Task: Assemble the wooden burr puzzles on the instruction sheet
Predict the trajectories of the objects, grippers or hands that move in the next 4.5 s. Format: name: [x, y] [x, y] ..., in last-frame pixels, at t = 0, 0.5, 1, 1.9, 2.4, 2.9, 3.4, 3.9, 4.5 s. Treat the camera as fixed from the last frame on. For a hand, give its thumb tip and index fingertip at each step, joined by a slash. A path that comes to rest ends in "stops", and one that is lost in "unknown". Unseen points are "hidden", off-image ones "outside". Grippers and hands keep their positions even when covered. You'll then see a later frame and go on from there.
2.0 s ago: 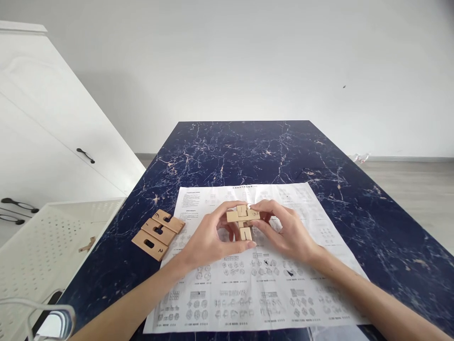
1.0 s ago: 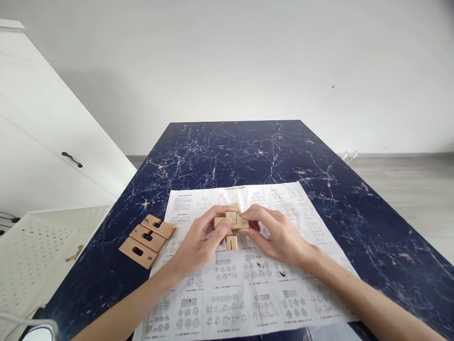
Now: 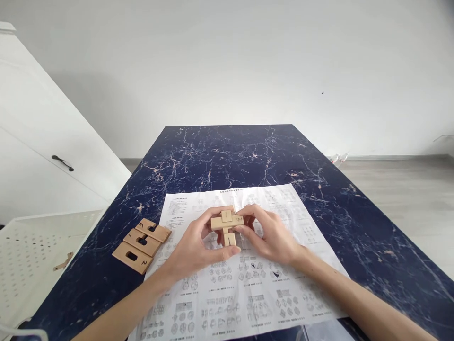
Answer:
wooden block burr puzzle: [227, 225] [228, 226] [228, 225] [228, 225] [227, 224] [208, 207] [215, 210] [217, 211] [214, 209]
notched wooden bar piece: hidden hidden hidden hidden hidden [232, 220] [240, 210] [240, 215] [239, 218]
left hand: [242, 247]/[234, 213] [243, 248]/[235, 213] [241, 247]/[235, 212] [241, 246]/[235, 213] [240, 243]/[233, 212] [224, 217]/[213, 196] [232, 224]/[217, 198] [233, 226]/[217, 197] [230, 221]/[216, 197]
right hand: [239, 226]/[237, 221] [239, 227]/[238, 223] [239, 227]/[238, 221] [238, 227]/[236, 220] [237, 225]/[234, 215] [229, 234]/[225, 207] [235, 225]/[237, 197] [237, 233]/[229, 203] [230, 232]/[231, 208]

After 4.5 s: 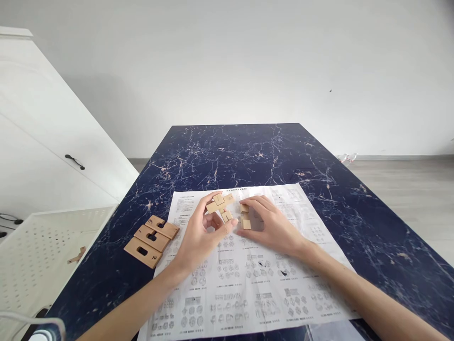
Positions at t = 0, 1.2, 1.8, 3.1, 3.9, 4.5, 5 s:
wooden block burr puzzle: [221, 207] [232, 217] [232, 218] [234, 217] [239, 228] [236, 228] [275, 197]
notched wooden bar piece: [245, 217] [246, 221] [243, 222] [241, 229] [239, 231] [238, 231] [275, 196]
left hand: [237, 219]/[222, 196] [246, 237]/[235, 202] [245, 239]/[236, 204] [247, 238]/[239, 205] [251, 251]/[244, 209] [249, 250]/[241, 207] [192, 244]/[180, 213]
right hand: [237, 230]/[237, 206] [247, 223]/[231, 211] [242, 224]/[234, 211] [242, 225]/[236, 217] [243, 223]/[258, 238] [242, 220]/[258, 240] [282, 194]/[297, 218]

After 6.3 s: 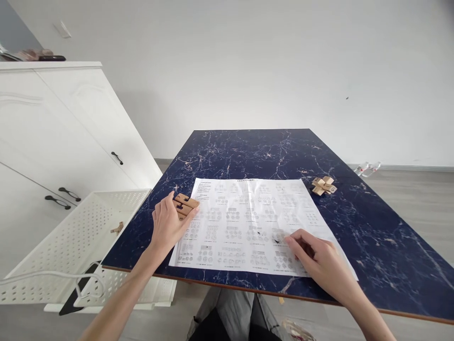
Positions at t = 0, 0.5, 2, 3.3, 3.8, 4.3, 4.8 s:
flat slotted wooden piece marked 2: hidden hidden hidden [201, 203] [238, 209] [235, 218] [229, 215]
flat notched wooden piece marked 1: [184, 209] [184, 209] [184, 209] [210, 199] [245, 204] [241, 212] [238, 211]
flat notched wooden piece marked 3: [188, 201] [188, 201] [188, 201] [216, 193] [252, 199] [248, 208] [247, 208]
left hand: [196, 209]/[175, 192] [196, 204]/[180, 189] [193, 202]/[181, 189] [219, 204]/[212, 186] [256, 213]/[249, 190] [253, 223]/[247, 198] [239, 232]/[232, 199]
right hand: [286, 239]/[293, 254] [287, 238]/[293, 253] [287, 237]/[292, 252] [287, 239]/[292, 252] [287, 237]/[294, 251] [285, 237]/[291, 251] [264, 225]/[260, 219]

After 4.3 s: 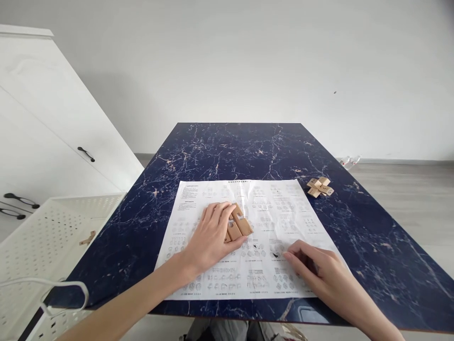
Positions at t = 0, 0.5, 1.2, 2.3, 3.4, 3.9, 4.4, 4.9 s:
flat slotted wooden piece marked 2: [226, 232] [220, 230] [205, 228] [212, 190] [216, 190] [225, 198] stops
flat notched wooden piece marked 3: [242, 221] [241, 221] [247, 224] [222, 199] [226, 201] [224, 199] [221, 195] [219, 195]
left hand: [247, 237]/[239, 206] [232, 250]/[223, 209] [204, 244]/[212, 219] [213, 194]/[219, 190] [216, 206]/[222, 181] [219, 215]/[229, 191] [217, 211]/[226, 192] [215, 209]/[225, 194]
right hand: [284, 254]/[290, 269] [260, 240]/[255, 232] [249, 235]/[254, 229] [226, 203]/[233, 216] [226, 204]/[228, 215] [222, 207]/[233, 220] [222, 207]/[228, 220] [220, 208]/[226, 219]

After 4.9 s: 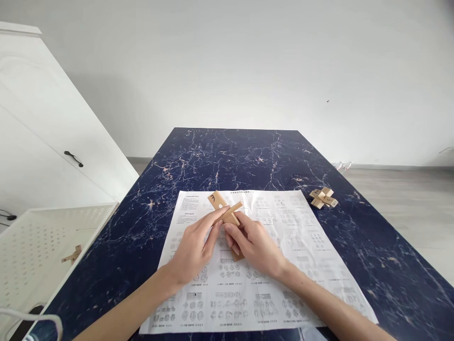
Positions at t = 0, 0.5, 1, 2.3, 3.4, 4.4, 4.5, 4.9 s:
flat slotted wooden piece marked 2: [229, 212] [226, 208] [206, 195] [216, 206] [216, 213] [225, 219] stops
flat notched wooden piece marked 1: [236, 251] [236, 251] [232, 236] [234, 248] [233, 202] [225, 212] [224, 213] [220, 217]
flat notched wooden piece marked 3: [224, 209] [223, 206] [205, 196] [215, 205] [219, 211] [223, 218] [222, 217] [219, 218]
left hand: [220, 225]/[230, 208] [218, 219]/[226, 205] [205, 202]/[209, 192] [227, 221]/[219, 203] [230, 231]/[225, 208] [221, 223]/[224, 220] [218, 218]/[222, 221] [218, 219]/[218, 223]
right hand: [225, 224]/[232, 237] [224, 223]/[228, 233] [227, 230]/[230, 220] [227, 255]/[224, 247] [245, 205]/[241, 206] [237, 213]/[232, 221] [237, 213]/[233, 221] [234, 217]/[230, 224]

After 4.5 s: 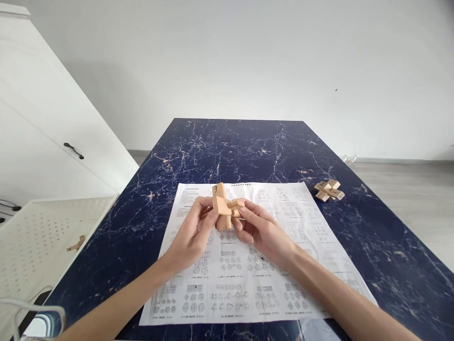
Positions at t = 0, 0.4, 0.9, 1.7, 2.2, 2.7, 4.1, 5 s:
flat slotted wooden piece marked 2: [227, 210] [226, 213] [228, 215] [229, 220] [246, 190] [312, 191] [314, 186] [314, 186]
flat notched wooden piece marked 1: [224, 205] [221, 208] [214, 217] [213, 221] [239, 187] [308, 188] [312, 186] [312, 186]
flat notched wooden piece marked 3: [222, 208] [220, 209] [220, 213] [222, 222] [246, 189] [313, 190] [315, 186] [315, 186]
left hand: [218, 209]/[222, 213] [218, 210]/[218, 214] [199, 213]/[214, 187] [226, 228]/[222, 195] [222, 207]/[216, 187] [222, 207]/[221, 202] [199, 213]/[197, 208] [189, 210]/[180, 190]
right hand: [238, 204]/[233, 213] [234, 208]/[231, 215] [230, 214]/[229, 223] [230, 215]/[229, 223] [258, 188]/[255, 199] [307, 194]/[304, 194] [291, 242]/[287, 250] [289, 245]/[285, 251]

